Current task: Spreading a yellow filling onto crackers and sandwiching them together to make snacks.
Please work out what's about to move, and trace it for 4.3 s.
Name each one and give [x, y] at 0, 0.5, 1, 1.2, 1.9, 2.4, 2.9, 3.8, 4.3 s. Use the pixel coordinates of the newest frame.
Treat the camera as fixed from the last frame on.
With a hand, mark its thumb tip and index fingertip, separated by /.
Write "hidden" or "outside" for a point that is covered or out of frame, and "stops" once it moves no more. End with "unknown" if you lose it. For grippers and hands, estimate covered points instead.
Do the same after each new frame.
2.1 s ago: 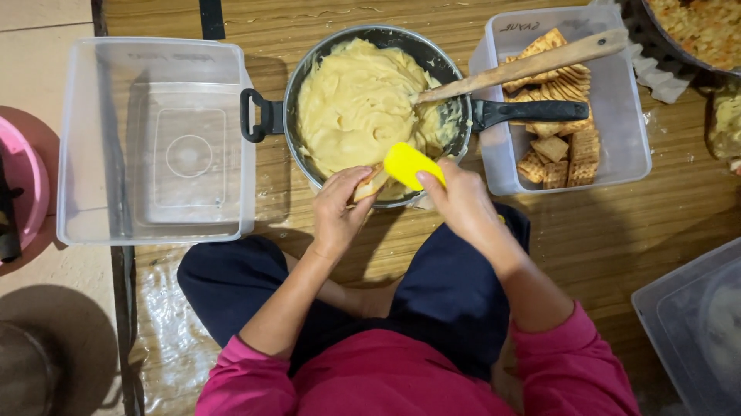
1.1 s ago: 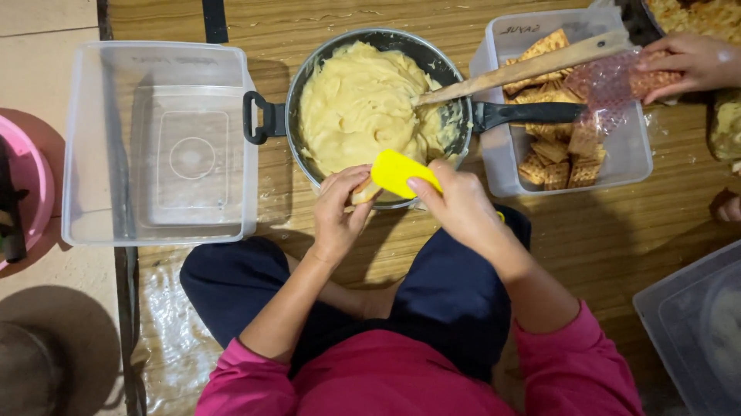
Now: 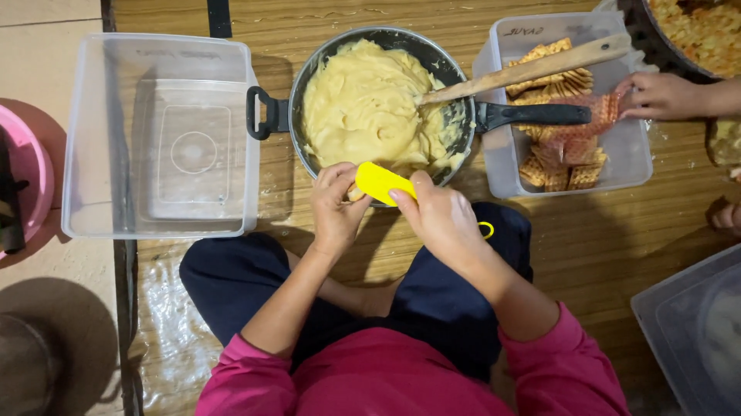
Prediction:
yellow spatula: [393, 187] [460, 155] [479, 159] [417, 174] [469, 151] [445, 168] [416, 178] [458, 150] [307, 162]
filled cracker sandwich: [355, 192] [360, 179] [363, 178] [366, 184] [365, 177] [368, 187] [370, 192] [243, 163] [256, 192]
left hand: [375, 187]/[367, 171] [378, 184]/[363, 166] [378, 188]/[365, 171] [381, 191]/[373, 173] [377, 185]/[358, 165] [383, 198]/[370, 178] [381, 200]/[370, 184] [243, 163]/[259, 159] [265, 187]/[266, 168]
right hand: [397, 194]/[417, 191] [461, 160]/[476, 170] [473, 171]/[500, 168] [420, 182]/[436, 179] [469, 158]/[484, 168] [445, 178]/[459, 178] [418, 185]/[436, 187] [468, 158]/[470, 178] [318, 164]/[329, 186]

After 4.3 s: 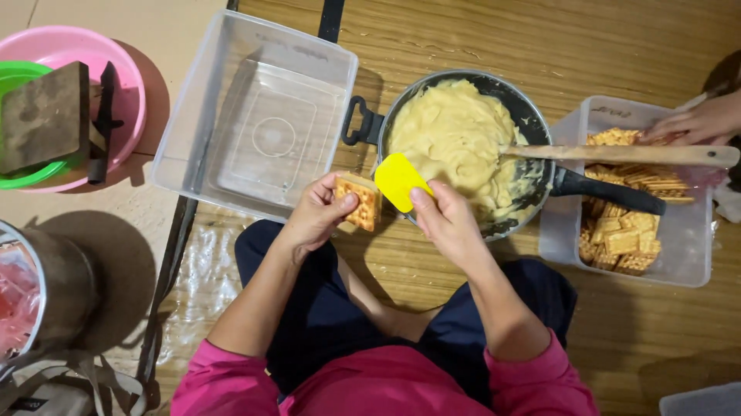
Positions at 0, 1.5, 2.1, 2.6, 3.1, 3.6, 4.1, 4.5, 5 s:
yellow spatula: [406, 186] [448, 202] [458, 213] [715, 218] [669, 199] [730, 253] [539, 198] [512, 202] [488, 208]
filled cracker sandwich: [358, 201] [261, 66] [259, 62] [264, 72] stops
square cracker: hidden hidden hidden hidden hidden [646, 238] [400, 192] [378, 188] [379, 189]
left hand: [353, 196]/[354, 179] [249, 66]/[247, 73] [243, 65]/[242, 77] [296, 78]/[287, 68] [366, 139]/[358, 120] [478, 201]/[476, 174] [395, 194]/[395, 189] [371, 188]/[373, 184] [370, 190]/[373, 184]
right hand: [416, 191]/[420, 212] [452, 215]/[448, 222] [468, 222]/[463, 229] [689, 228]/[694, 228] [640, 203]/[694, 226] [680, 243]/[702, 240] [554, 203]/[553, 198] [519, 203]/[531, 206] [490, 207]/[496, 207]

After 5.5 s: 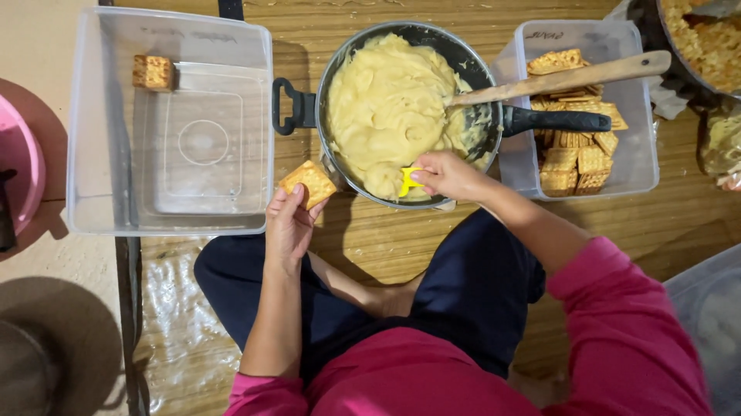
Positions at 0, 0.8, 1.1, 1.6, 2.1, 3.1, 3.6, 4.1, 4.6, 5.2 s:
yellow spatula: [412, 179] [412, 161] [415, 170] [448, 152] [411, 165] [429, 185] [440, 144] [419, 162] [422, 166] [431, 162]
square cracker: [308, 185] [387, 164] [384, 172] [381, 162] [376, 160] [390, 197] [378, 187] [381, 181] [336, 136] [378, 158]
left hand: [298, 189]/[300, 178] [359, 155]/[375, 153] [358, 156]/[376, 156] [356, 150]/[373, 147] [351, 151]/[368, 145] [370, 177]/[390, 173] [356, 173]/[375, 172] [360, 166]/[374, 165] [314, 134]/[325, 122] [355, 153]/[368, 146]
right hand: [415, 175]/[416, 178] [429, 171]/[419, 154] [444, 183]/[428, 167] [494, 171]/[473, 155] [451, 182]/[435, 165] [462, 191]/[452, 179] [466, 161]/[457, 151] [447, 177]/[435, 168] [450, 178]/[442, 166] [558, 138]/[567, 139]

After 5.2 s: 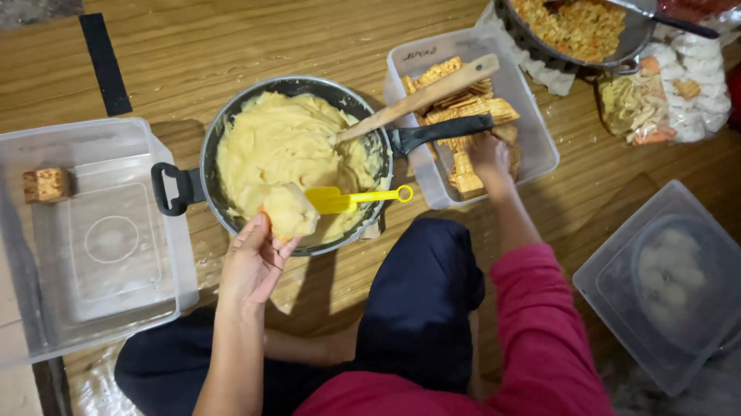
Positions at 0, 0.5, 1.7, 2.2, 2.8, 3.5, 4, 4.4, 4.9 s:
yellow spatula: [350, 199] [350, 199] [350, 199] [350, 199] [350, 199] [339, 202] [340, 189] [317, 213] [308, 228]
square cracker: [282, 217] [306, 225] [280, 251] [282, 256] [285, 258] [263, 259] [261, 250] [263, 242] [265, 249]
square cracker: hidden [471, 168] [293, 261] [289, 262] [290, 261] [264, 260] [263, 251] [269, 245] [269, 252]
left hand: [257, 219]/[269, 208] [278, 227]/[289, 218] [296, 268]/[278, 239] [289, 270]/[275, 250] [286, 263]/[278, 245] [275, 258]/[266, 247] [276, 248]/[263, 239] [282, 245]/[261, 230] [281, 249]/[264, 231]
right hand: [466, 144]/[476, 142] [475, 175]/[490, 165] [304, 273]/[300, 240] [295, 271]/[298, 246] [289, 274]/[295, 248] [348, 210]/[341, 194] [348, 216]/[348, 209] [317, 233]/[323, 237] [302, 244]/[318, 241]

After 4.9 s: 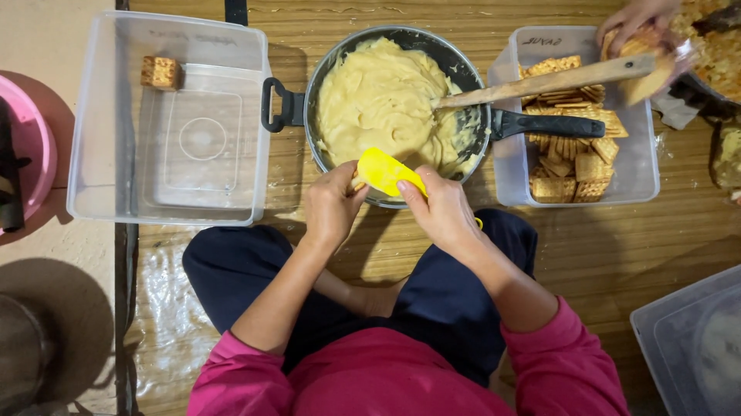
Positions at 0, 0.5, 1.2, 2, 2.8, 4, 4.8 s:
yellow spatula: [395, 177] [412, 167] [415, 155] [410, 166] [485, 176] [476, 154] [406, 172]
square cracker: [357, 181] [365, 175] [370, 165] [369, 168] [369, 163] [370, 162] [362, 177]
square cracker: [359, 186] [369, 180] [372, 170] [372, 173] [366, 166] [373, 168] [366, 182]
left hand: [370, 187]/[362, 164] [374, 187]/[368, 166] [383, 174]/[371, 151] [384, 174]/[370, 158] [384, 169]/[366, 156] [385, 174]/[364, 159] [386, 184]/[372, 172]
right hand: [400, 186]/[412, 189] [419, 177]/[429, 183] [420, 164]/[429, 172] [416, 174]/[428, 180] [495, 183]/[502, 195] [479, 164]/[492, 174] [412, 181]/[425, 186]

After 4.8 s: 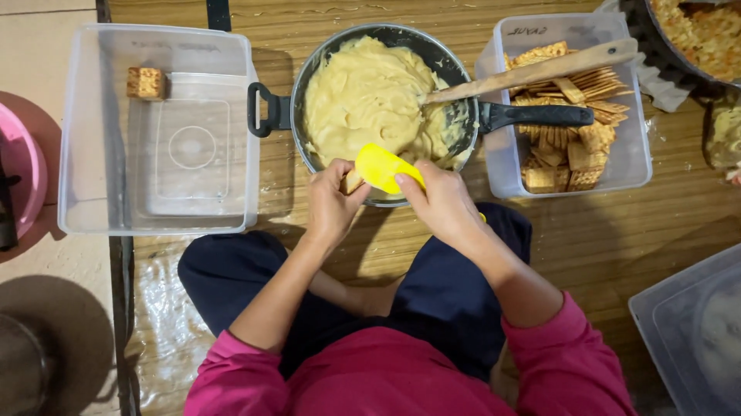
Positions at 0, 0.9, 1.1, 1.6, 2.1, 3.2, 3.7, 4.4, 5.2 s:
yellow spatula: [393, 172] [423, 159] [458, 155] [486, 157] [429, 165] [391, 175] [398, 177] [471, 156] [384, 186]
square cracker: [351, 179] [368, 177] [365, 175] [366, 177] [374, 180] [356, 179] [361, 182] [365, 165] [345, 182]
square cracker: [354, 184] [371, 182] [368, 181] [369, 183] [377, 186] [358, 184] [364, 187] [367, 171] [348, 186]
left hand: [375, 184]/[360, 174] [382, 184]/[366, 173] [382, 180]/[363, 168] [382, 181]/[366, 171] [390, 185]/[373, 176] [374, 182]/[365, 175] [378, 189]/[369, 175] [379, 176]/[364, 162] [369, 179]/[353, 167]
right hand: [400, 180]/[414, 185] [429, 168]/[443, 177] [461, 161]/[473, 173] [493, 167]/[504, 175] [434, 171]/[447, 178] [398, 182]/[411, 184] [405, 182]/[419, 188] [475, 166]/[487, 179] [392, 193]/[411, 189]

